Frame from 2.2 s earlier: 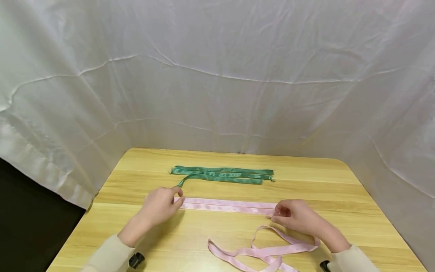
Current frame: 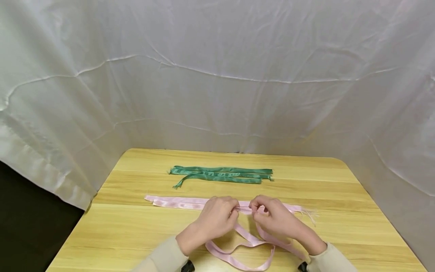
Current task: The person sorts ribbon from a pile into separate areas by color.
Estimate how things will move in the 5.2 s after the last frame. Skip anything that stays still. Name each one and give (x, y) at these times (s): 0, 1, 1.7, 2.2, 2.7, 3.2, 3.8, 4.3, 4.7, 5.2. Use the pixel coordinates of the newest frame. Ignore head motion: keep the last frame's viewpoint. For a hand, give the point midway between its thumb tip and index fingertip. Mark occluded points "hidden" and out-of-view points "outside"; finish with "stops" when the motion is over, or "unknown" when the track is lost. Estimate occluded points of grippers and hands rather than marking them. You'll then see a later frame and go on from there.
pink satin ribbon: (245, 209) (232, 209) (229, 213) (228, 208) (227, 208) (227, 213) stops
left hand: (237, 211) (204, 205) (177, 212) (169, 208) (159, 207) (152, 210) (152, 211) (151, 211) (153, 210) (159, 198)
right hand: (255, 214) (262, 221) (280, 222) (289, 213) (296, 213) (294, 218) (294, 220) (295, 220) (297, 219) (290, 213)

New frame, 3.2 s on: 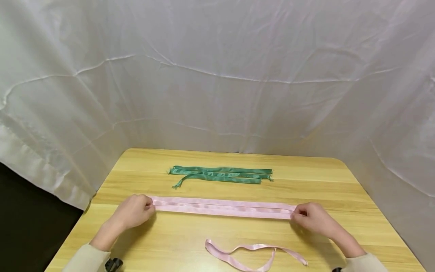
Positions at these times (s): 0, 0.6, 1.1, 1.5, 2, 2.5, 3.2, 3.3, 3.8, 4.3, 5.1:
pink satin ribbon: (216, 249) (216, 249) (216, 249) (216, 249) (216, 249) (216, 249) (225, 253) (226, 252) (225, 245) (225, 231) (225, 217)
left hand: (151, 210) (152, 211) (151, 211) (152, 210) (159, 198) (199, 202) (226, 244) (225, 247) (220, 244) (226, 232) (207, 221)
right hand: (294, 218) (293, 220) (295, 220) (296, 219) (289, 213) (265, 214) (234, 239) (233, 243) (232, 247) (229, 235) (243, 218)

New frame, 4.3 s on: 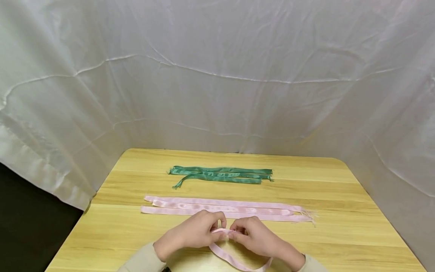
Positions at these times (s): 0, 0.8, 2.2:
pink satin ribbon: (225, 231) (225, 218) (224, 210)
left hand: (226, 232) (207, 222) (162, 209)
right hand: (229, 236) (243, 219) (285, 212)

